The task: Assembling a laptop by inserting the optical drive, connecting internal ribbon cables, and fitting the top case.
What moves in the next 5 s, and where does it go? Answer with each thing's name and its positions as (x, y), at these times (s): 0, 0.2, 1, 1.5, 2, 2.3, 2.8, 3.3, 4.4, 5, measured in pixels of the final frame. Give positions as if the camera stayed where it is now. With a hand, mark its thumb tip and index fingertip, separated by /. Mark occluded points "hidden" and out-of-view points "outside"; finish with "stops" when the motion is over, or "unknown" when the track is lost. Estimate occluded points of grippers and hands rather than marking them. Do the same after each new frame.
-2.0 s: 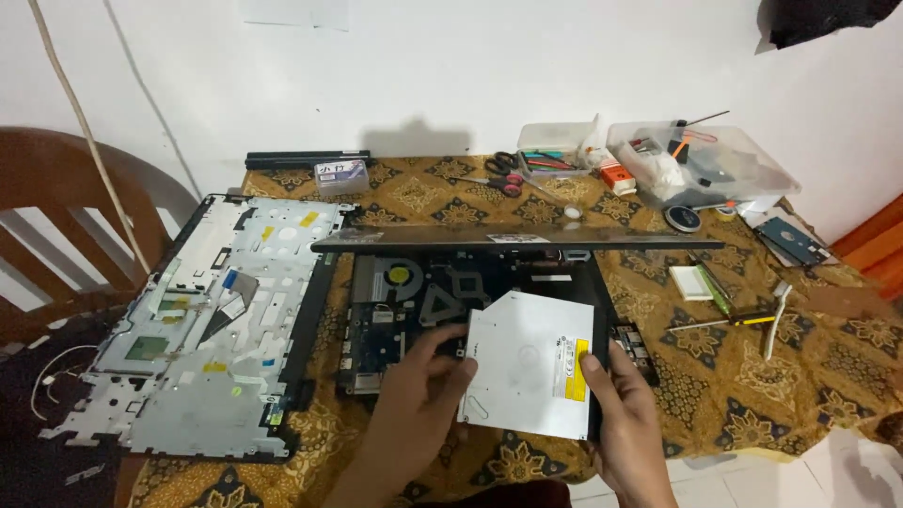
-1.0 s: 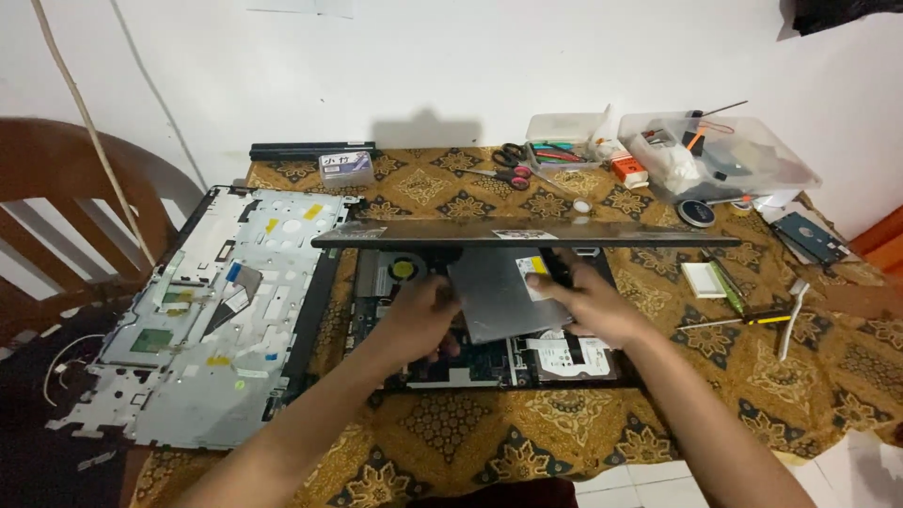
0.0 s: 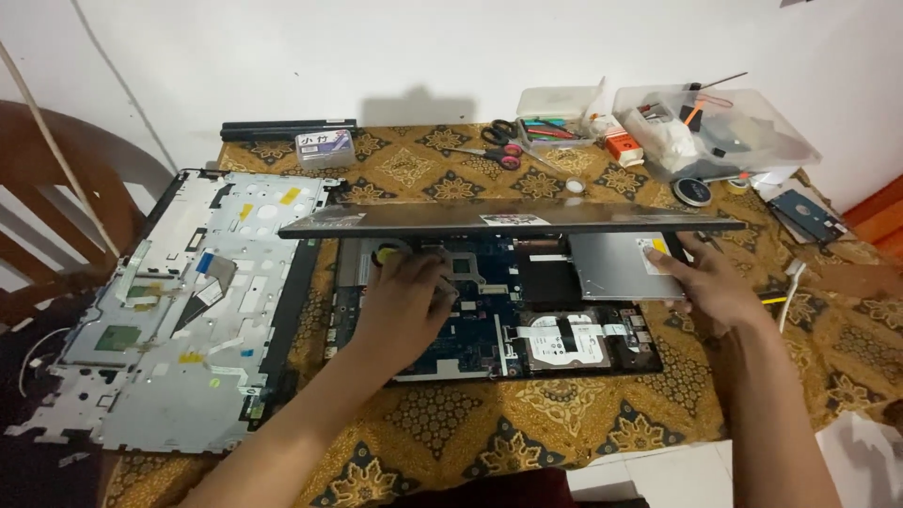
silver optical drive: (628, 265) (635, 266) (634, 264) (627, 265) (627, 266) (624, 267) (617, 267) (589, 267) (578, 271) (578, 271)
right hand: (655, 258)/(679, 233) (660, 260)/(680, 233) (654, 258)/(675, 230) (642, 270)/(677, 230) (622, 286)/(670, 237) (622, 283)/(672, 229) (621, 277)/(669, 221) (590, 281)/(637, 237) (644, 242)/(646, 203) (738, 237)/(767, 228)

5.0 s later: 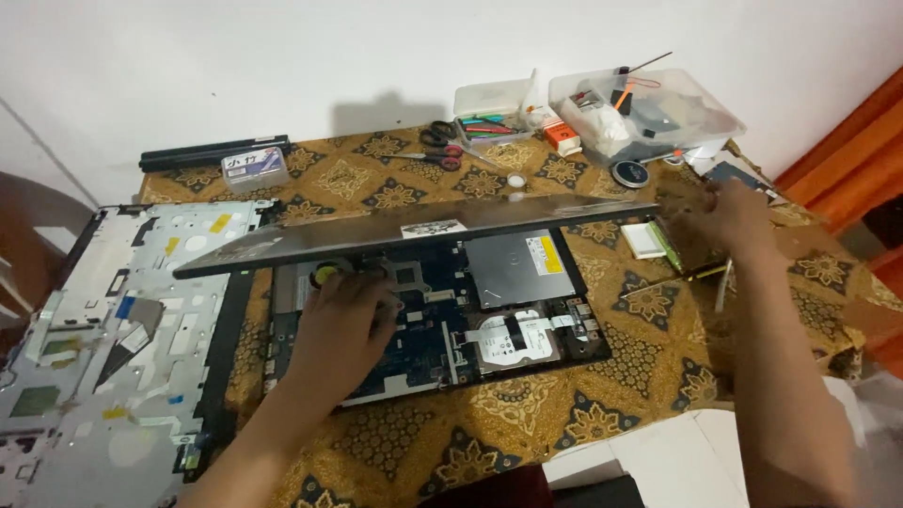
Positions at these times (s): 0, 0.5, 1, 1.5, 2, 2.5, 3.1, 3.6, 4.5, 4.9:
silver optical drive: (518, 268) (518, 268) (518, 268) (519, 266) (558, 259) (563, 258) (511, 266) stops
left hand: (389, 313)/(391, 293) (388, 311)/(388, 285) (387, 313)/(386, 286) (389, 312)/(386, 288) (387, 311)/(382, 288) (385, 313)/(382, 286) (386, 311)/(382, 286) (391, 308)/(386, 285) (366, 319)/(374, 303) (202, 311)/(231, 288)
right hand: (674, 214)/(700, 203) (587, 246)/(578, 235) (586, 265)/(569, 241) (566, 250)/(570, 259) (612, 243)/(613, 246) (613, 246)/(620, 252) (533, 265)/(558, 265) (535, 262)/(559, 260) (555, 239)/(569, 254) (553, 249)/(563, 255)

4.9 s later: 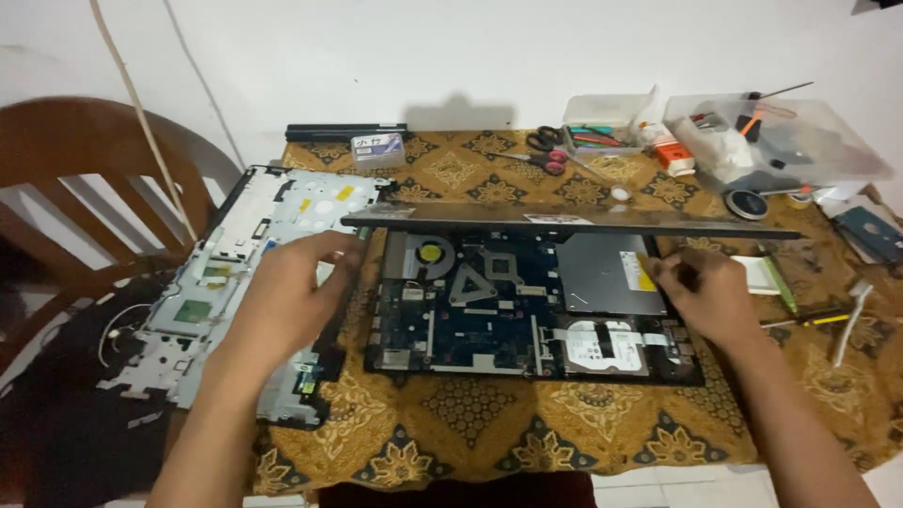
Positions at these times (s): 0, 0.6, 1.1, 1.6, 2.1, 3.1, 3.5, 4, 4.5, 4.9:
black laptop with hinged screen: (562, 222) (562, 222) (562, 222) (561, 218) (561, 213) (561, 188) (542, 201) (542, 176) (526, 120) (526, 110)
left hand: (347, 262)/(367, 248) (324, 254)/(332, 224) (355, 319)/(368, 319) (492, 417)/(495, 337) (502, 397)/(517, 327) (538, 356)/(522, 321) (615, 294)/(618, 249) (611, 297)/(619, 251) stops
right hand: (654, 266)/(663, 275) (663, 272)/(663, 271) (722, 263)/(778, 230) (749, 210)/(727, 221) (731, 190)/(720, 203) (810, 177)/(734, 182) (803, 207)/(726, 201) (810, 155)/(741, 176) (761, 39)/(739, 95) (726, 7)/(714, 69)

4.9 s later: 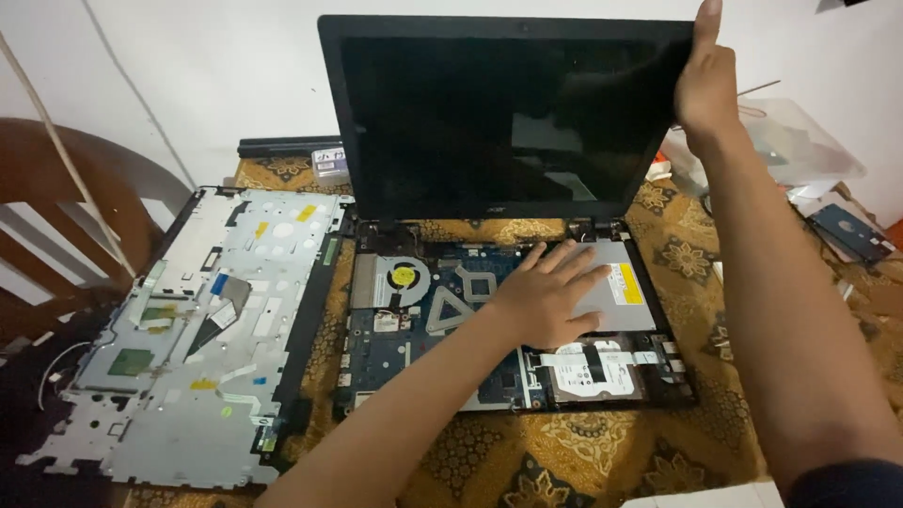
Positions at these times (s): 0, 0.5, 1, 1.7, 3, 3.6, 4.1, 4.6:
laptop top case with silver underside: (206, 333) (206, 333) (206, 333) (206, 333) (206, 333) (206, 333) (206, 333) (191, 343)
left hand: (602, 319)/(607, 265) (601, 319)/(607, 268) (599, 320)/(606, 269) (416, 276)/(438, 256) (439, 280)/(469, 252) (480, 266)/(520, 248) (469, 281)/(525, 247) (162, 296)/(171, 267)
right hand: (715, 6)/(702, 72) (719, 16)/(690, 71) (684, 15)/(664, 66) (623, 246)/(628, 227) (615, 286)/(605, 259) (615, 287)/(604, 257) (606, 281)/(600, 254) (613, 271)/(600, 245)

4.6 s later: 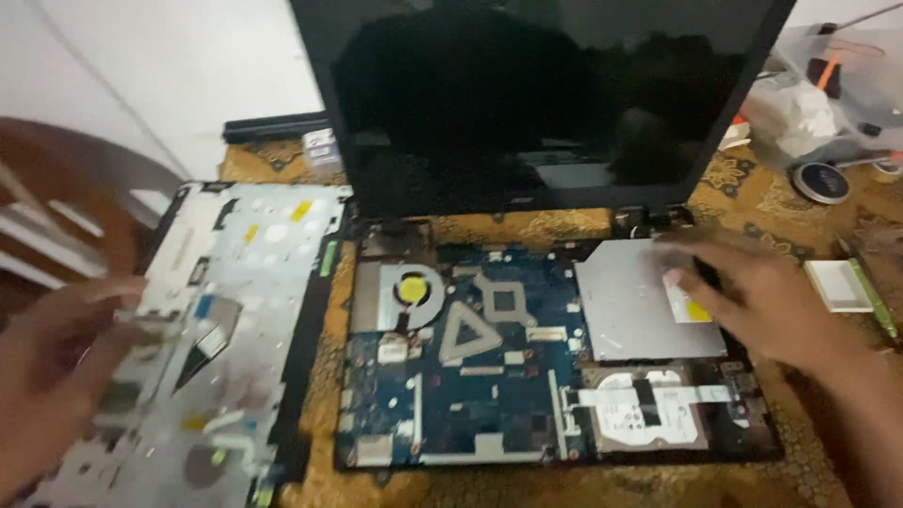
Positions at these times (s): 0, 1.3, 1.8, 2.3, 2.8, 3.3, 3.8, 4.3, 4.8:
laptop top case with silver underside: (190, 360) (99, 440) (215, 361) (407, 230) (589, 113) (581, 145) (570, 153) (593, 167) (588, 208)
left hand: (136, 328)/(146, 293) outside unknown
right hand: (674, 279)/(656, 243) (594, 298)/(584, 266) (456, 406)/(436, 223) (739, 274)/(721, 225) (818, 154)/(810, 137) (774, 172)/(773, 172) (746, 176)/(727, 169) (743, 188)/(758, 194) (745, 214)/(754, 195)

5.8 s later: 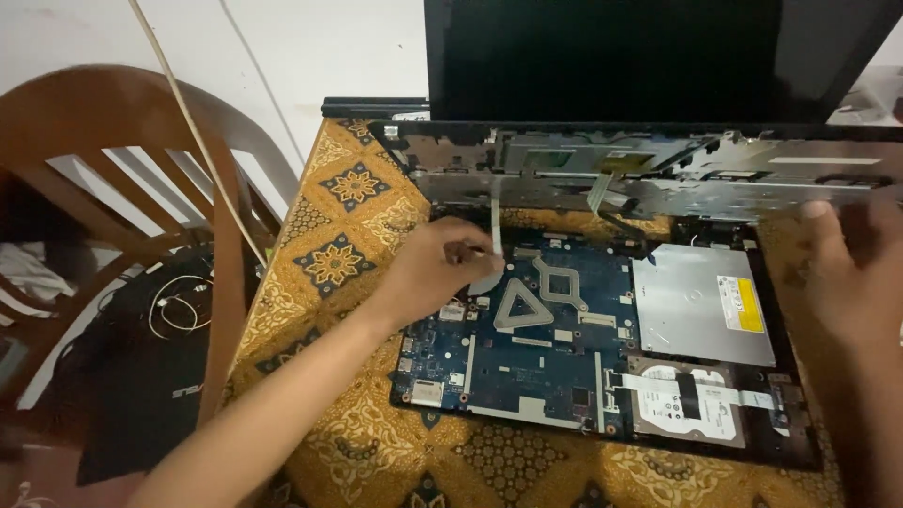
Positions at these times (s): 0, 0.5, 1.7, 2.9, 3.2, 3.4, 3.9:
laptop top case with silver underside: (649, 175) (641, 209) (633, 203) (635, 223) stops
narrow white ribbon cable: (497, 233) (489, 245) (491, 250) stops
left hand: (502, 264)/(500, 261) (485, 283)/(487, 272) (480, 289)/(486, 285) (494, 283)/(494, 289) (491, 290)/(486, 300) (486, 290)/(481, 302) (490, 280)/(483, 294)
right hand: (818, 205)/(830, 207) (814, 224)/(816, 213) (814, 222)/(797, 243) (817, 232)/(808, 235) (815, 233)/(816, 221) stops

